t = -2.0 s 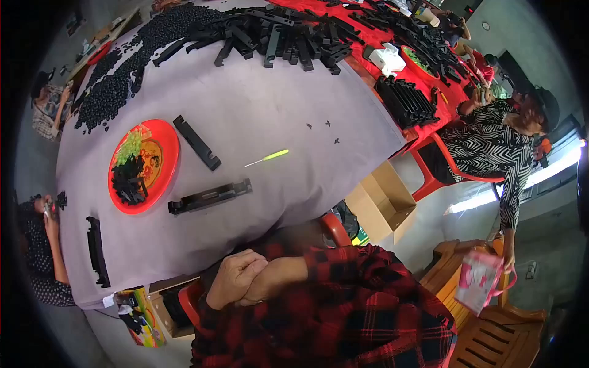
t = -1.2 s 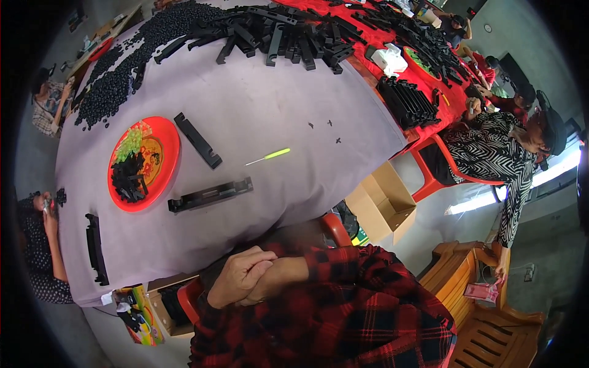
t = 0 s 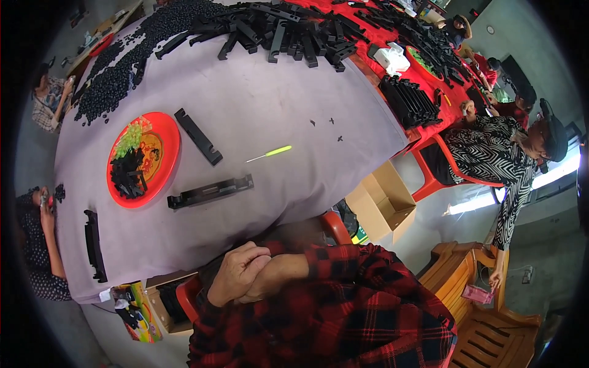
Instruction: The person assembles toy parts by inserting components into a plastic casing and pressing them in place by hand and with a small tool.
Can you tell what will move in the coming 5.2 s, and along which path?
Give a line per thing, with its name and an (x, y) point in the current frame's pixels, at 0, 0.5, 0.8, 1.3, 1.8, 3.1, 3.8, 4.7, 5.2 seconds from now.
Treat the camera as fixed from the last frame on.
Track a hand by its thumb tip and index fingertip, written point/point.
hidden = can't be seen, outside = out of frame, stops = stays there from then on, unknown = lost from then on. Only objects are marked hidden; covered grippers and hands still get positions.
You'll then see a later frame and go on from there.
right hand: (252, 293)/(243, 289) (257, 301)/(251, 296) (253, 303)/(249, 299) (244, 302)/(239, 300) (266, 295)/(246, 299) (257, 240)/(260, 246) (264, 253)/(268, 259) (254, 235)/(258, 240) (255, 235)/(259, 240)

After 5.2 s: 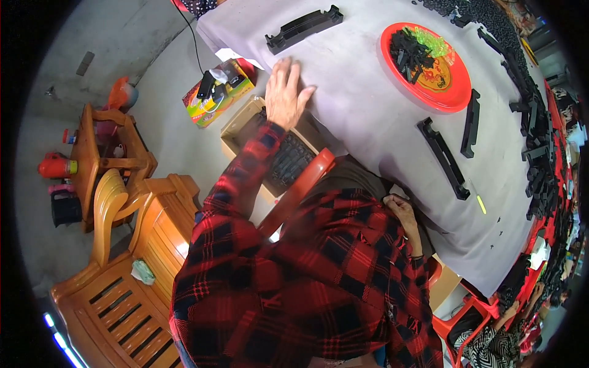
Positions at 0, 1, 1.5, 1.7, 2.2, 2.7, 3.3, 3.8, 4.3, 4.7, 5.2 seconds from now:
long black plastic casing with flat back: (471, 123) (471, 123) (471, 123) (471, 123) (471, 123) (471, 123) (471, 123) (471, 123) (471, 123) (468, 122) (481, 116)
left hand: (317, 92)/(301, 67) (316, 85)/(300, 61) (283, 89)/(274, 80) (284, 71)/(280, 57) (287, 69)/(292, 59) (280, 87)/(278, 90) (281, 65)/(303, 56) (285, 63)/(282, 58) (403, 135)/(403, 134) (427, 153)/(442, 134) (428, 167)/(442, 150)
right hand: (387, 199)/(382, 204) (387, 199)/(382, 204) (388, 201)/(384, 205) (387, 200)/(381, 204) (387, 199)/(380, 203) (385, 200)/(381, 204) (381, 200)/(382, 206) (385, 207)/(383, 207) (470, 159)/(469, 159) (455, 131)/(471, 127) (478, 105)/(487, 102)

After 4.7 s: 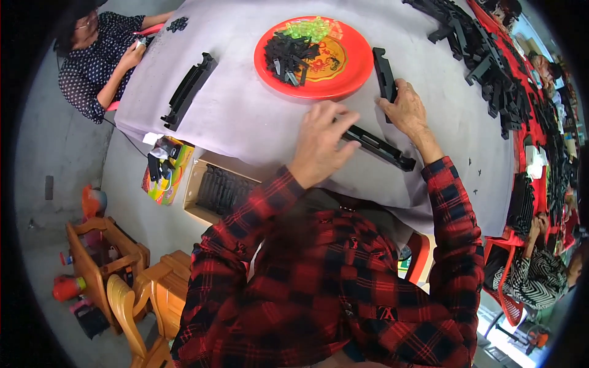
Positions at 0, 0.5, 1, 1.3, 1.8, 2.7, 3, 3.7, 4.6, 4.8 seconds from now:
long black plastic casing with open channel: (370, 143) (369, 145) (372, 146) (389, 144) (378, 148) (368, 156) (368, 156) (371, 154) (373, 150) (373, 150)
long black plastic casing with flat back: (387, 83) (398, 69) (400, 76) (401, 81) (403, 92) stops
small translucent green vial: hidden hidden (338, 29) (359, 53) (409, 130) (373, 149) stops
left hand: (351, 144)/(355, 117) (363, 153)/(368, 129) (367, 157)/(372, 134) (370, 154)/(376, 131) (358, 152)/(364, 132) (361, 166)/(366, 146) (361, 165)/(366, 145) (358, 164)/(366, 141) (358, 159)/(370, 149) (357, 159)/(369, 150)
right hand: (379, 99)/(396, 84) (391, 59)/(399, 50) (340, 26)/(338, 19) (348, 19)/(355, 15) (414, 126)/(414, 119) (382, 155)/(386, 151) (382, 155)/(386, 152) (379, 160)/(387, 151) (379, 175)/(383, 151) (379, 176)/(384, 150)

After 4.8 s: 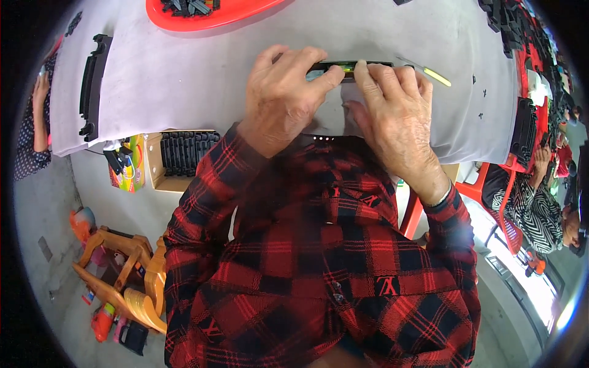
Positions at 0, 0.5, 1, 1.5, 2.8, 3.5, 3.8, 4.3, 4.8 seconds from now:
small screwdriver with yellow-green handle: (430, 73) (430, 73) (430, 73) (428, 74) hidden (421, 84) (429, 78) (434, 92) (373, 77)
left hand: (322, 86)/(336, 72) (321, 86)/(335, 74) (318, 94)/(334, 81) (317, 90)/(330, 77) (351, 151)/(344, 145) (348, 154)/(360, 146) (325, 90)/(327, 44) (327, 90)/(337, 69) (327, 90)/(341, 66)
right hand: (357, 105)/(359, 70) (356, 106)/(356, 76) (352, 103)/(352, 81) (414, 83)/(420, 62) (437, 58)/(431, 57) (454, 51)/(438, 71) (463, 45)/(438, 55) (482, 56)/(450, 62) (472, 41)/(425, 71)

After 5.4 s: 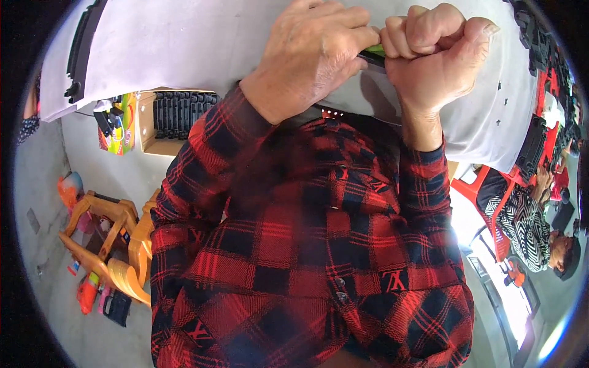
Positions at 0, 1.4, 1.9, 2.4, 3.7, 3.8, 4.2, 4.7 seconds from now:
long black plastic casing with open channel: (366, 53) (386, 57) (383, 55) (379, 52) (380, 51) (379, 50) (378, 48) (392, 59)
small screwdriver with yellow-green handle: (381, 49) (399, 55) (387, 49) hidden (403, 44) (403, 44) (399, 47) (471, 72)
left hand: (355, 64)/(368, 46) (378, 71)/(390, 46) (367, 53)/(417, 10) (365, 58)/outside (361, 51)/(379, 7) (359, 51)/(378, 5) (358, 50)/(379, 7) (359, 55)/(405, 16)
right hand: (498, 28)/(432, 51) (507, 41)/(452, 58) (500, 33)/(446, 55) (490, 23)/(434, 48) (509, 43)/(467, 56) (503, 37)/(460, 51) (484, 24)/(443, 42) (517, 44)/(495, 46)

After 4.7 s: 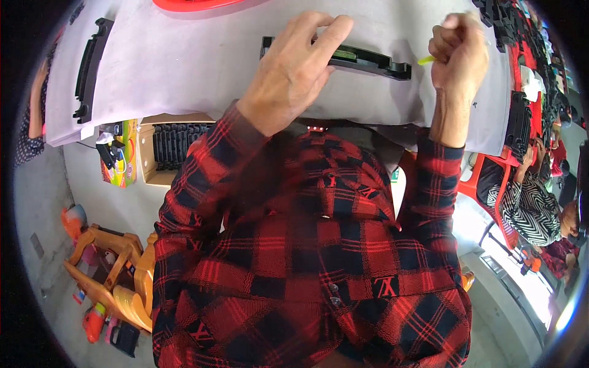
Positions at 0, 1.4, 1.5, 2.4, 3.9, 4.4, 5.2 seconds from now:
long black plastic casing with open channel: (341, 57) (325, 54) stops
small screwdriver with yellow-green handle: (432, 59) hidden hidden (403, 38) stops
small black plastic strip: hidden outside outside (290, 36) (335, 78) (345, 96) (409, 79)
left hand: (322, 65)/(347, 20) (249, 25)/(256, 49) (245, 25)/(249, 37) (271, 38)/(273, 19) (319, 93)/(325, 64) (326, 109)/(330, 85) (319, 79)/(317, 41)
right hand: (462, 15)/(443, 25) outside outside (324, 23)/(308, 39) (353, 68)/(354, 63) (352, 94)/(355, 91) (424, 77)/(424, 81)

